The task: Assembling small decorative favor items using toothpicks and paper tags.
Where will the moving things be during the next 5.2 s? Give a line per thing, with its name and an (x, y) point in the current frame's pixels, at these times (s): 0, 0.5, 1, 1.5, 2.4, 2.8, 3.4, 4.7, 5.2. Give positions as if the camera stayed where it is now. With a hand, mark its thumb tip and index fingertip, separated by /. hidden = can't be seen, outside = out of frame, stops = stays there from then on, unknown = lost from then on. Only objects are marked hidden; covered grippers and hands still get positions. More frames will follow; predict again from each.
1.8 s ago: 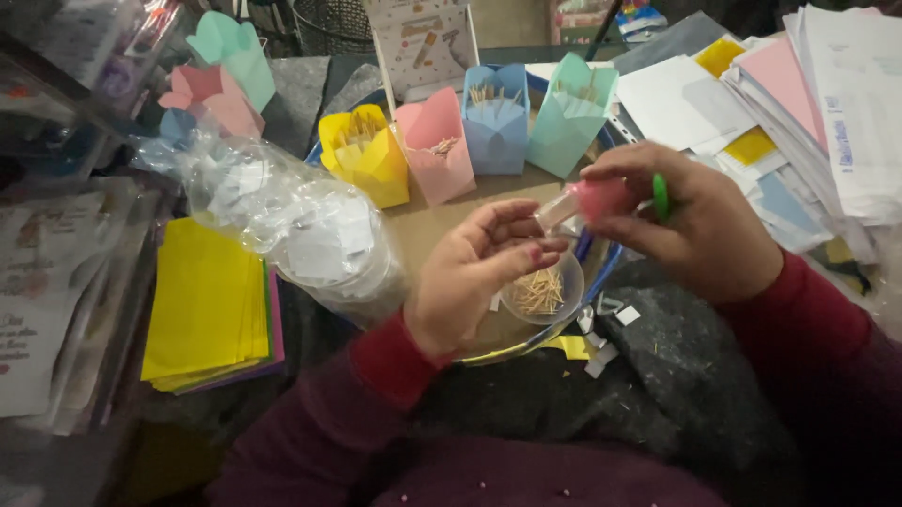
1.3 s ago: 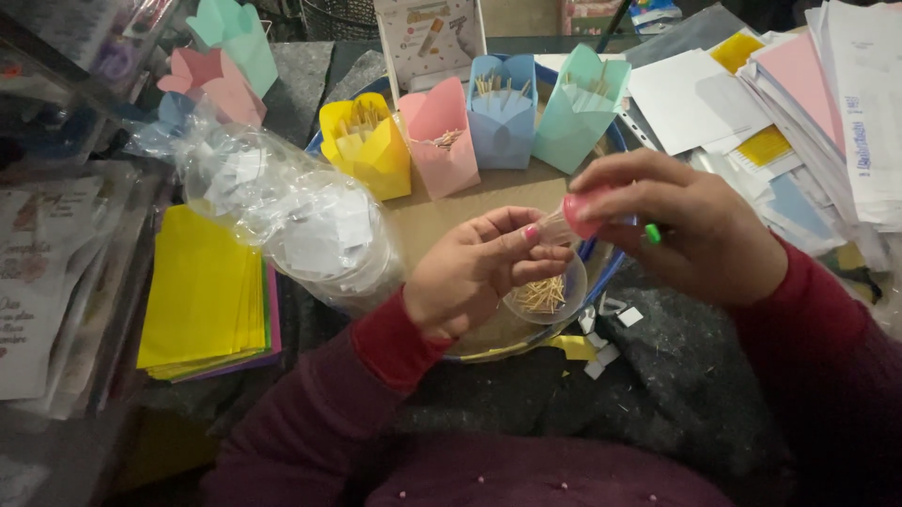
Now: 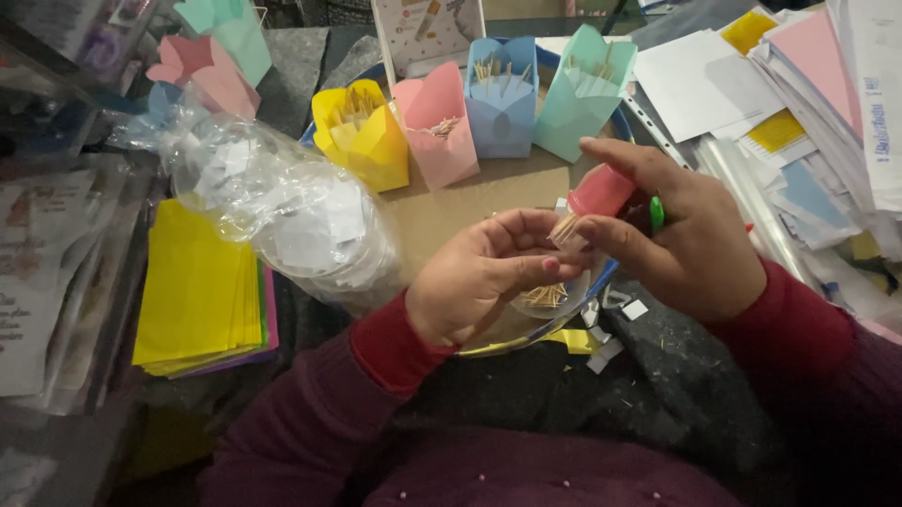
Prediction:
pink and clear toothpick dispenser: (592, 203) (596, 210) (613, 187) (594, 208) (628, 186) (596, 212) (618, 192) (618, 195) (596, 220)
green craft knife: (657, 213) (669, 213) (698, 176) (661, 190) (705, 147) (658, 195) (687, 157) (683, 150) (655, 199)
left hand: (553, 268)/(569, 231) (540, 252)/(557, 249) (538, 256)/(548, 257) (555, 260)/(566, 259) (542, 247)/(562, 247) (552, 255)/(562, 254) (551, 264)/(555, 269) (549, 265)/(568, 262) (556, 277)/(581, 249)
right hand: (584, 231)/(589, 145) (597, 239)/(582, 157) (623, 201)/(603, 139) (586, 220)/(585, 178) (625, 167)/(615, 182) (577, 223)/(599, 184) (605, 193)/(609, 183) (609, 180)/(605, 188) (572, 241)/(590, 178)

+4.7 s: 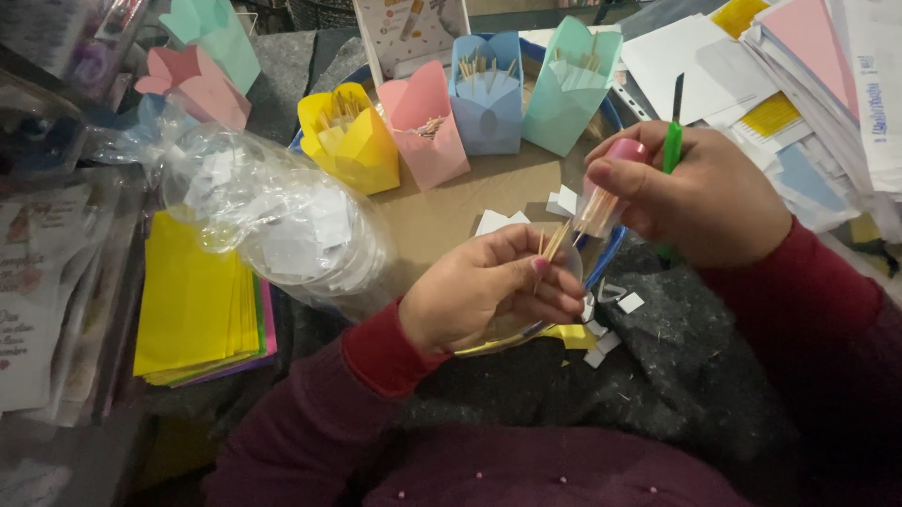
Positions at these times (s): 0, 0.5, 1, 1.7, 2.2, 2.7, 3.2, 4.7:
pink and clear toothpick dispenser: (609, 187) (587, 214) (599, 191) (688, 187) (651, 240) hidden hidden hidden
green craft knife: (674, 139) (646, 191) (661, 156) (729, 147) (673, 178) (660, 185) (636, 193) (646, 217)
left hand: (542, 261)/(562, 257) (549, 273)/(574, 244) (547, 262)/(563, 265) (550, 263)/(559, 270) (555, 265)/(564, 277) (551, 261)/(568, 264) (544, 265)/(569, 260) (548, 266)/(560, 264)
right hand: (599, 173)/(596, 181) (563, 237)/(580, 171) (581, 195)/(590, 180) (666, 187)/(695, 160) (633, 217)/(704, 208) (584, 223)/(584, 230) (570, 233)/(565, 235) (565, 248)/(558, 219)

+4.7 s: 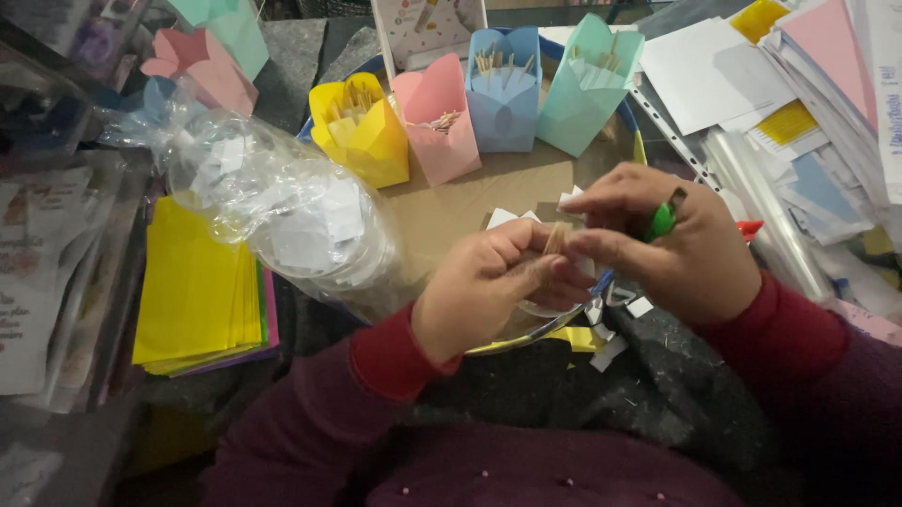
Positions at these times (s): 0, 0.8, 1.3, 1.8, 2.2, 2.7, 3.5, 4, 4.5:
green craft knife: (664, 218) (684, 193) (677, 211) (665, 220) (662, 220) (657, 218) (662, 226) (652, 225) (616, 287)
small bunch of toothpicks: (554, 244) (575, 256) (575, 244) (569, 248) (570, 245) (572, 249) (565, 248) (561, 250) (554, 244)
left hand: (561, 266)/(573, 264) (554, 267)/(581, 257) (553, 268)/(568, 262) (563, 281)/(574, 272) (564, 282)/(575, 284) (558, 284)/(567, 281) (561, 280)/(569, 277) (566, 280)/(576, 276) (554, 277)/(569, 271)
right hand: (579, 247)/(573, 218) (598, 234)/(595, 232) (582, 260)/(579, 255) (576, 264)/(580, 259) (575, 264)/(583, 262) (573, 268)/(576, 263) (567, 267)/(567, 264) (563, 268)/(565, 269) (551, 325)/(548, 205)

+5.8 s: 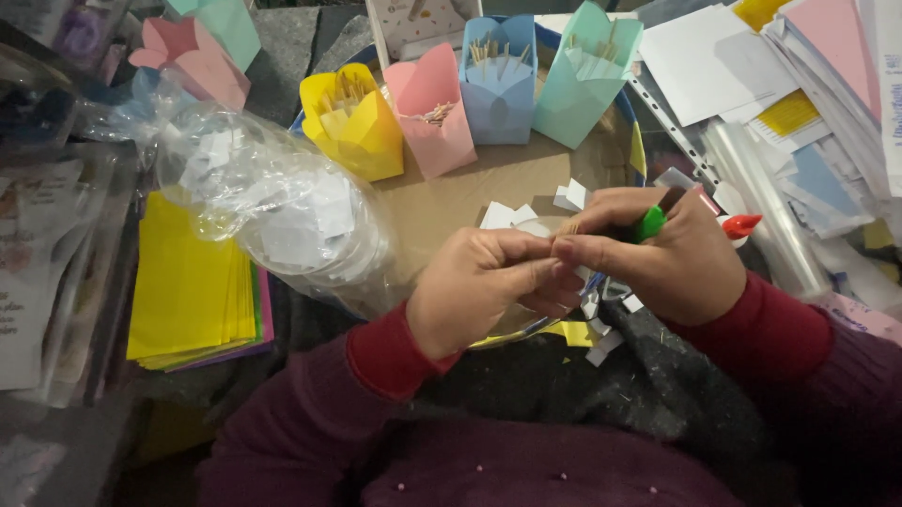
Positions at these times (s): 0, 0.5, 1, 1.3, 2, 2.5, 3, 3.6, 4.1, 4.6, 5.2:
green craft knife: (651, 223) (659, 216) (642, 190) (595, 234) (574, 231) (574, 235) (572, 237) (566, 244) stops
small bunch of toothpicks: (565, 235) (569, 238) (551, 227) (541, 221) (538, 216) (541, 219) (540, 221) (549, 227) stops
left hand: (559, 269)/(575, 270) (563, 268)/(578, 277) (544, 257)/(562, 260) (538, 251)/(556, 253) (536, 249)/(558, 244) (537, 252)/(556, 250) (537, 252)/(556, 250) (535, 266)/(554, 262) (540, 263)/(557, 271) (545, 261)/(557, 259) (541, 269)/(557, 262)
right hand: (559, 256)/(559, 255) (571, 247)/(567, 247) (610, 237)/(602, 193) (613, 257)/(587, 218) (621, 252)/(578, 219) (620, 251)/(582, 218) (623, 254)/(583, 218) (608, 264)/(566, 229) (604, 261)/(563, 222) (609, 256)/(575, 216) (605, 260)/(571, 220)

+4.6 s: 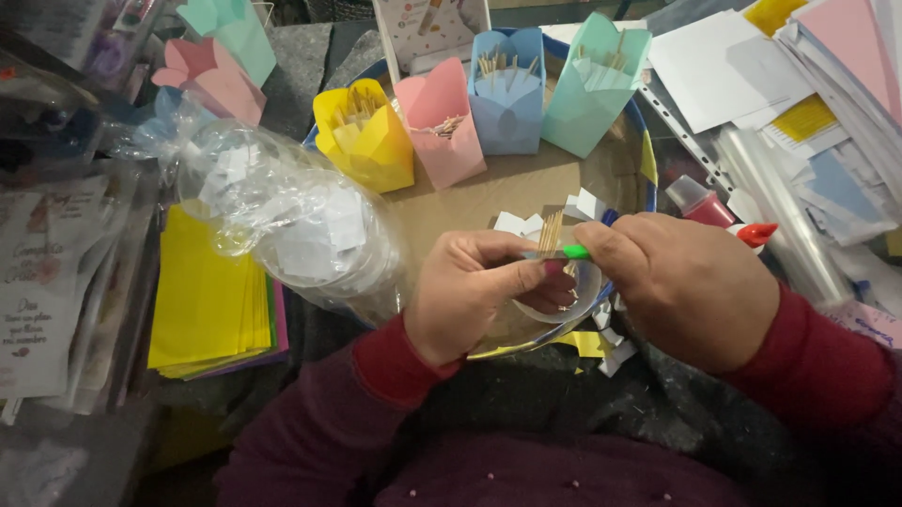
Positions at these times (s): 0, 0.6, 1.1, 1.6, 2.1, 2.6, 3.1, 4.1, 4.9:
green craft knife: (572, 252) (571, 256) (580, 249) (574, 247) (578, 247) (575, 247) (578, 248) (576, 248) (608, 229)
small bunch of toothpicks: (550, 237) (555, 239) (548, 232) (549, 231) (551, 232) (551, 232) (550, 233) (550, 232) (573, 269)
left hand: (548, 270)/(560, 268) (545, 278)/(561, 271) (542, 267)/(559, 262) (545, 267)/(560, 269) (547, 266)/(565, 272) (545, 269)/(565, 266) (546, 269)/(562, 274) (545, 269)/(560, 271) (574, 288)/(582, 305)
right hand: (613, 265)/(578, 225) (609, 269)/(575, 229) (615, 258)/(588, 223) (610, 266)/(578, 227) (615, 256)/(588, 223) (614, 255)/(584, 222) (619, 259)/(588, 225) (615, 265)/(573, 230) (583, 257)/(563, 256)

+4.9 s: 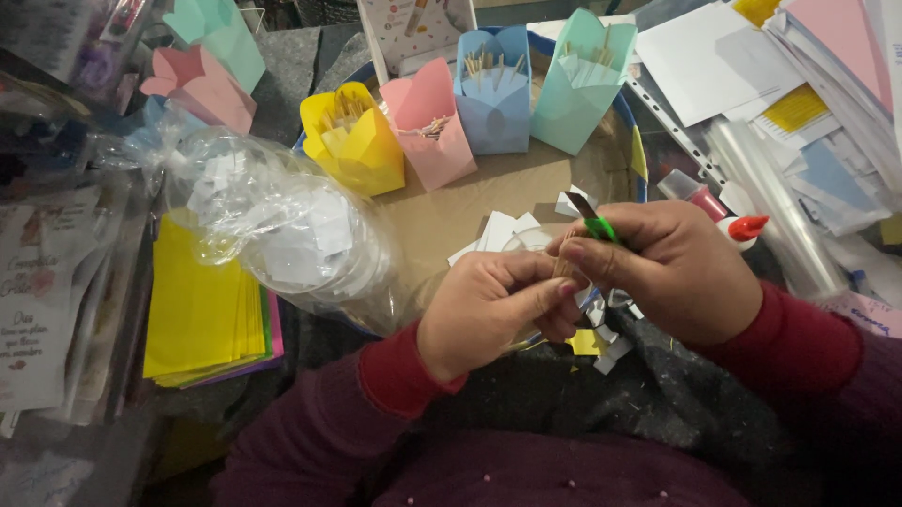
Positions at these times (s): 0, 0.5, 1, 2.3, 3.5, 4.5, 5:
green craft knife: (599, 227) (602, 225) (595, 233) (579, 249) (574, 248) stops
small bunch of toothpicks: (565, 268) (564, 265) (539, 229) stops
left hand: (567, 287)/(575, 304) (566, 284)/(582, 290) (537, 262)/(559, 264) (538, 264)/(563, 267) (538, 265)/(556, 272) (541, 270)/(557, 282) (539, 274)/(558, 275)
right hand: (574, 256)/(555, 255) (571, 252)/(560, 262) (605, 250)/(593, 252) (594, 266)/(583, 246) (595, 265)/(569, 239) (597, 267)/(567, 243) (589, 269)/(561, 238)

